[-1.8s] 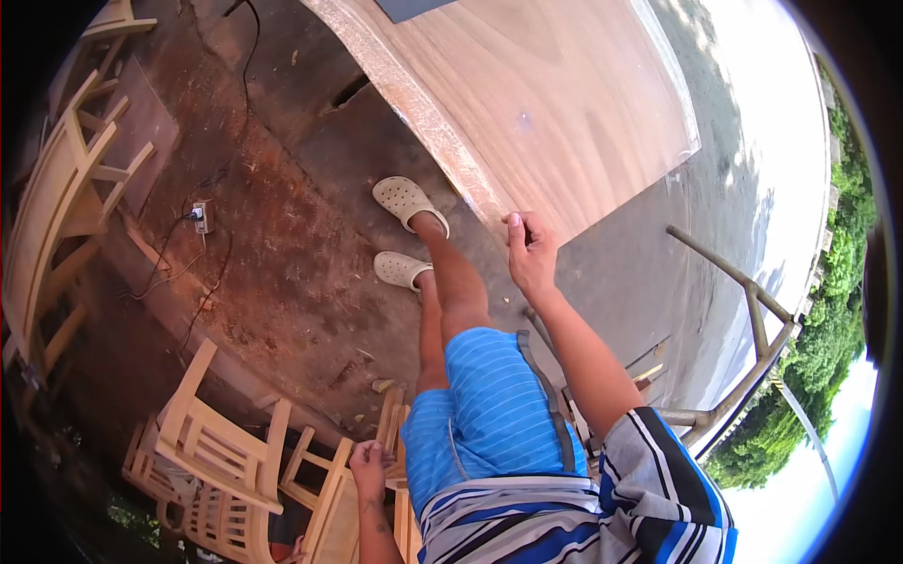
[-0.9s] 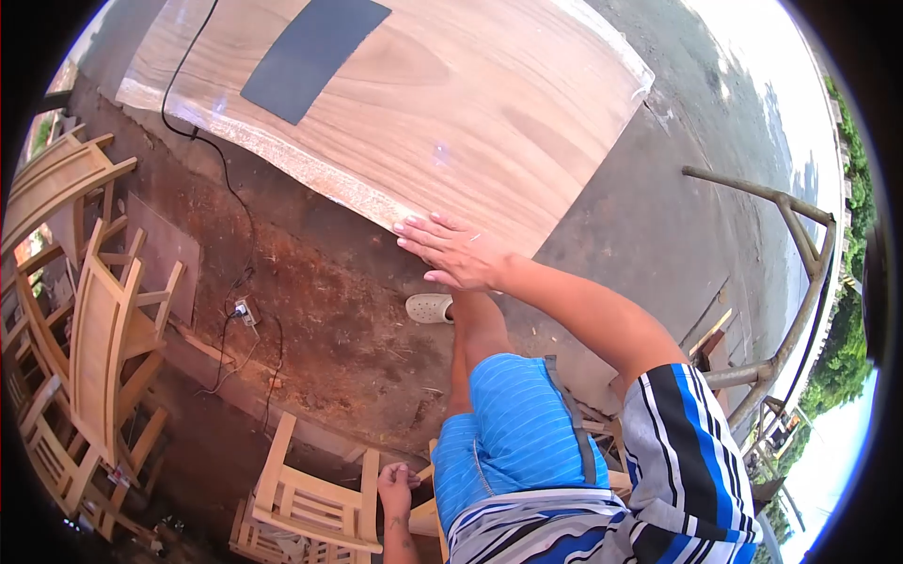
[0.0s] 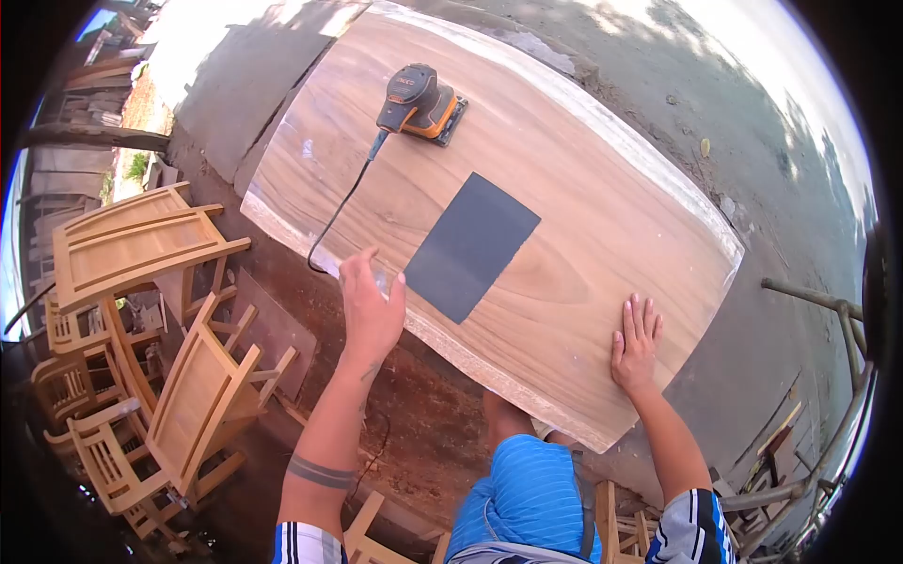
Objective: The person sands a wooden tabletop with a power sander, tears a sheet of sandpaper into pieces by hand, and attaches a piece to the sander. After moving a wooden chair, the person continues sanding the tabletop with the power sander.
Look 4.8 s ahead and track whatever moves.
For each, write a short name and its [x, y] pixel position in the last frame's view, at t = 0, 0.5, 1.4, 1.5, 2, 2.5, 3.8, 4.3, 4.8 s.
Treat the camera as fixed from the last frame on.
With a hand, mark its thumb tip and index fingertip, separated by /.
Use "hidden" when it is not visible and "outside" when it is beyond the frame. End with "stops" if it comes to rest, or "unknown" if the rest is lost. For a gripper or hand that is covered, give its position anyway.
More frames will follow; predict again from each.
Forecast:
orange and black power sander: [420, 106] [402, 158] [527, 359] [524, 359] [517, 354] [515, 348] [523, 300] [552, 289] [559, 294]
small worn yellow-backed sandpaper piece: hidden [423, 129] [543, 352] [544, 354] [539, 364] [548, 354] [595, 291] [613, 266] [612, 266]
left hand: [399, 279]/[374, 249] [369, 118]/[375, 126] [502, 355]/[518, 336] [500, 351]/[515, 338] [503, 342]/[506, 344] [513, 328]/[513, 336] [563, 262]/[567, 273] [583, 266]/[575, 247] [579, 292]/[574, 256]
right hand: [620, 334]/[630, 301] [578, 330]/[592, 316] [596, 349]/[587, 334] [596, 351]/[588, 335] [567, 394]/[555, 381] [563, 389]/[555, 384] [618, 328]/[619, 314] [608, 302]/[630, 294] [599, 308]/[630, 294]

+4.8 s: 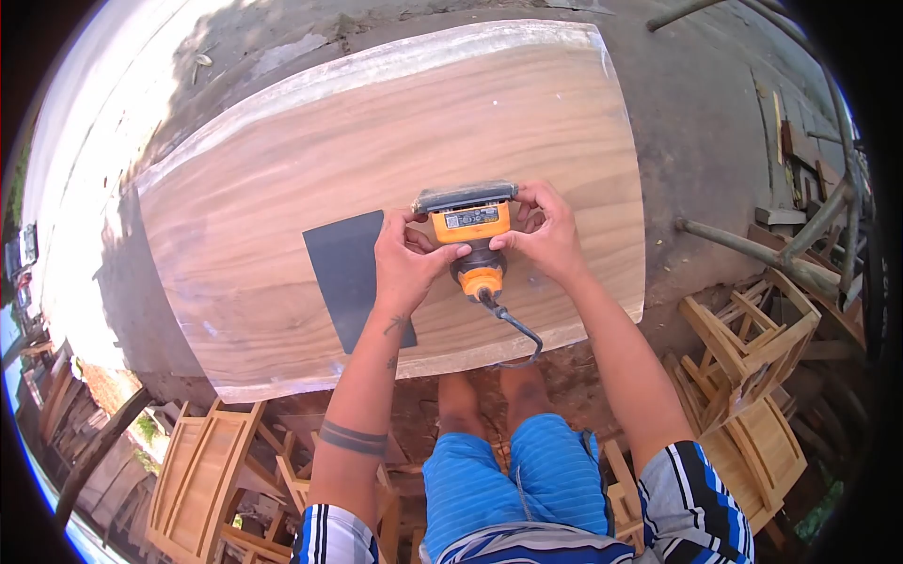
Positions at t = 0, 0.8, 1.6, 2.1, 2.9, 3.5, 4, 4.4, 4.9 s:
orange and black power sander: [473, 233] [471, 231] [467, 235] [470, 222] [473, 237] [478, 366] [499, 360] [513, 365] [514, 376]
small worn yellow-backed sandpaper piece: [466, 192] [465, 190] [461, 191] [454, 163] [428, 161] [459, 274] [488, 320] [502, 324] [506, 341]
left hand: [461, 246]/[426, 219] [447, 230]/[424, 227] [409, 189]/[405, 191] [408, 143]/[403, 142] [447, 281]/[466, 269] [489, 412]/[452, 382] [534, 385]/[480, 381] [543, 390]/[491, 381] [517, 390]/[476, 361]
right hand: [490, 242]/[509, 196] [498, 232]/[523, 215] [510, 164]/[512, 174] [503, 148]/[505, 140] [479, 277]/[477, 256] [512, 432]/[489, 400] [522, 371]/[530, 331] [532, 371]/[543, 323] [529, 387]/[542, 344]

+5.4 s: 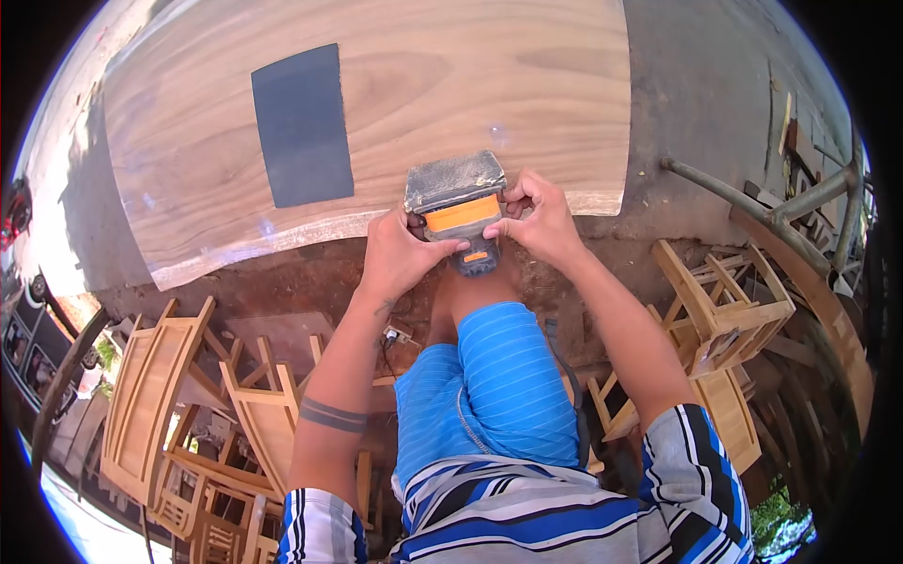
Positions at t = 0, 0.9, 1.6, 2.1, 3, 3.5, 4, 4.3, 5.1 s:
small worn yellow-backed sandpaper piece: [454, 178] [442, 148] [444, 154] [455, 179] [454, 177] [457, 89] stops
left hand: [462, 245]/[426, 230] [408, 194]/[402, 199] [405, 203]/[403, 201] [425, 233]/[424, 234] [406, 207]/[403, 203] [379, 177]/[365, 158] [325, 174]/[269, 169] [321, 183]/[256, 183] [340, 178]/[263, 181]
right hand: [483, 234]/[514, 209] [500, 186]/[499, 179] [510, 187]/[511, 185] [500, 211]/[502, 208] [508, 195]/[512, 182] [517, 175]/[523, 141] [499, 196]/[503, 171] [504, 178]/[512, 152] [453, 175]/[457, 147]

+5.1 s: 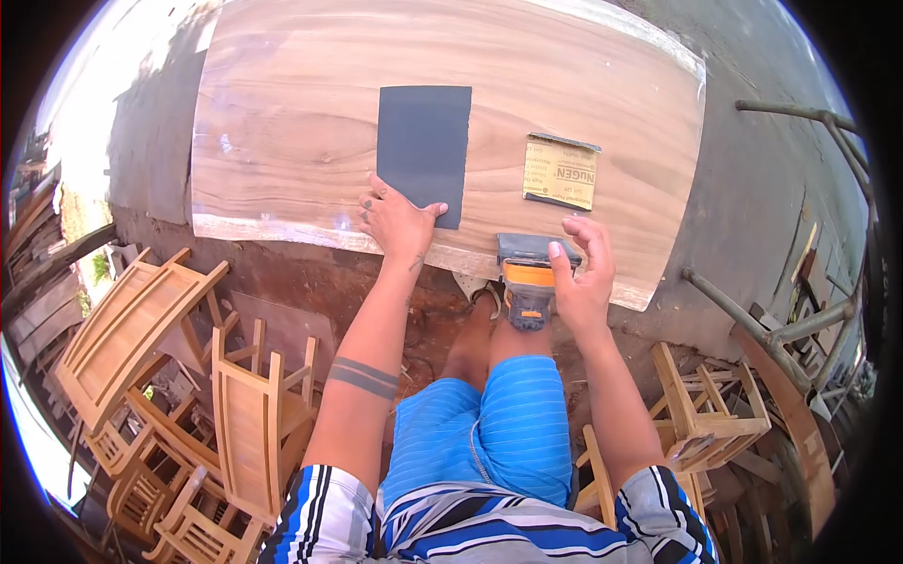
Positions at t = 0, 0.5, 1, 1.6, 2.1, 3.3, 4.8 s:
large dark sandpaper sheet: [423, 154] [504, 215] [338, 337] [319, 516] outside outside hidden
left hand: [439, 208]/[369, 181] [450, 312]/[423, 237] [202, 370]/[211, 306] [139, 446]/[139, 380] outside/[139, 530] outside unknown
right hand: [557, 247]/[566, 226] [583, 207]/[596, 163] [713, 283]/[637, 196] [718, 504]/[727, 458] unknown

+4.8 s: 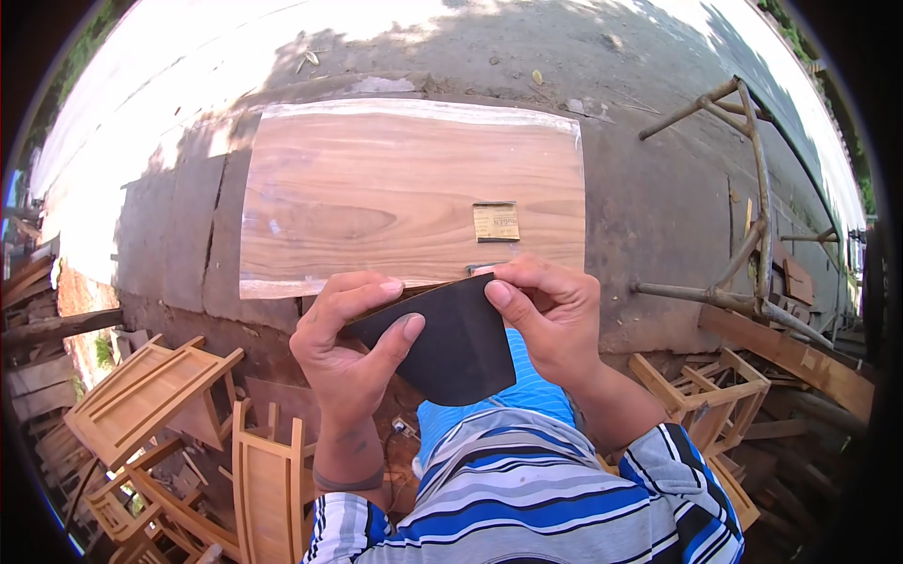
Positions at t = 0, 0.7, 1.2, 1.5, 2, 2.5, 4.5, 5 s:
large dark sandpaper sheet: [449, 338] [448, 327] [463, 319] [468, 320] [467, 316] [467, 318] hidden hidden
left hand: [417, 320]/[394, 287] [422, 319]/[371, 245] [408, 282]/[395, 262] [413, 289]/[399, 266] [395, 286]/[391, 279] [392, 279]/[393, 267] unknown
right hand: [487, 289]/[481, 278] [495, 280]/[489, 268] [523, 268]/[519, 257] [532, 270]/[529, 258] [536, 271]/[535, 260] [537, 264]/[535, 253] unknown

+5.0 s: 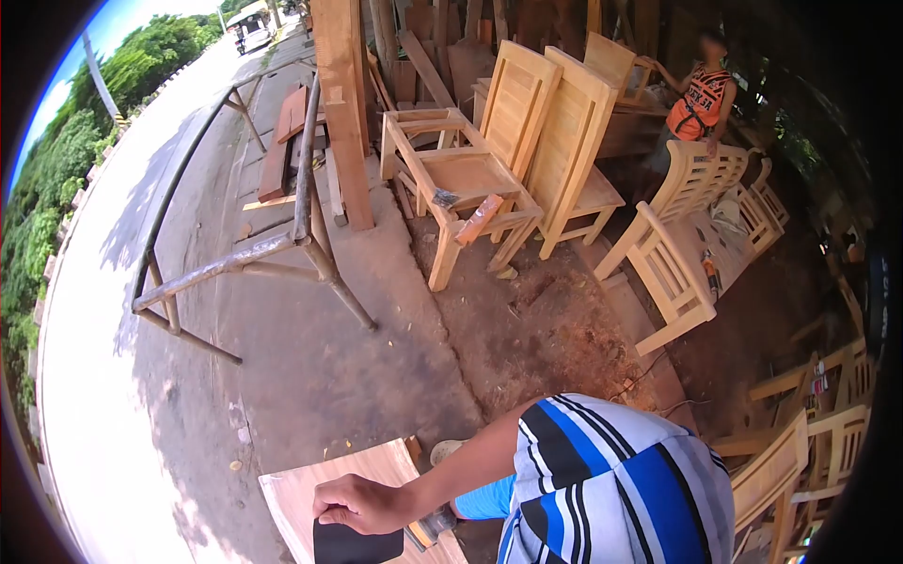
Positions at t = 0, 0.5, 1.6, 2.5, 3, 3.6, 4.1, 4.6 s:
large dark sandpaper sheet: hidden [354, 535] [362, 543] [354, 540] [336, 519] [349, 498] [363, 482] [370, 480]

